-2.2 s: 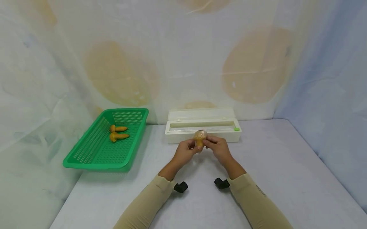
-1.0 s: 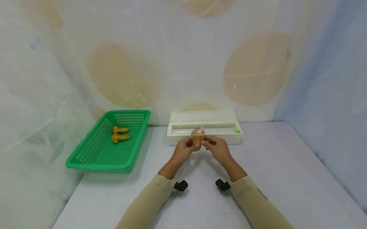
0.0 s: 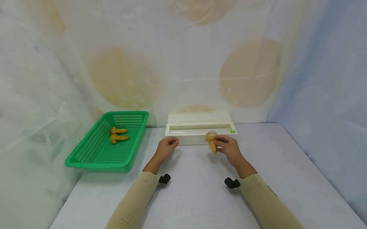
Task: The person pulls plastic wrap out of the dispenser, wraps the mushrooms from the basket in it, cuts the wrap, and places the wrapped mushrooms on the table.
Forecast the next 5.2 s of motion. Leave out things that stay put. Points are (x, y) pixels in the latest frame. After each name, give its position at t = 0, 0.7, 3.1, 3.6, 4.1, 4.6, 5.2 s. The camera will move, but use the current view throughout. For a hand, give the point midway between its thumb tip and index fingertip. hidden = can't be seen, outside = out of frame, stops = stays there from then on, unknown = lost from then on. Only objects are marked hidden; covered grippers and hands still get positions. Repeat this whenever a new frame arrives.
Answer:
plastic-wrapped yellow mushroom: (212, 141) (248, 144) (281, 146) (281, 147) hidden hidden (280, 149)
left hand: (182, 141) (167, 139) (169, 139) (167, 140) (171, 140) (169, 136) (167, 134)
right hand: (217, 140) (254, 142) (293, 145) (292, 143) (275, 136) (260, 133) (238, 131)

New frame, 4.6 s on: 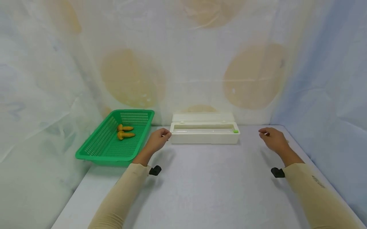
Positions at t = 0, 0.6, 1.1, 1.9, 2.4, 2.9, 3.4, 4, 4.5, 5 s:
green slide cutter: (236, 132) (236, 132) (233, 133) (174, 132) stops
left hand: (173, 133) (172, 132) (173, 133) (172, 134) (174, 133) (178, 132) (183, 134) (183, 130) (183, 126) (182, 127)
right hand: (262, 133) (241, 131) (235, 133) (177, 133) (179, 133) (206, 133) (230, 130) (230, 130) (231, 127) (233, 126)

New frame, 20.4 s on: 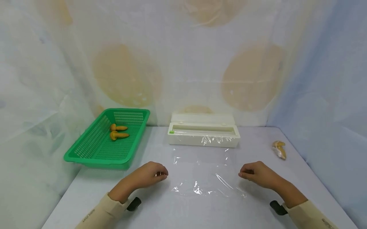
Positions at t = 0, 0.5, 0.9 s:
left hand: (169, 177) (163, 159) (149, 140)
right hand: (242, 176) (242, 157) (244, 139)

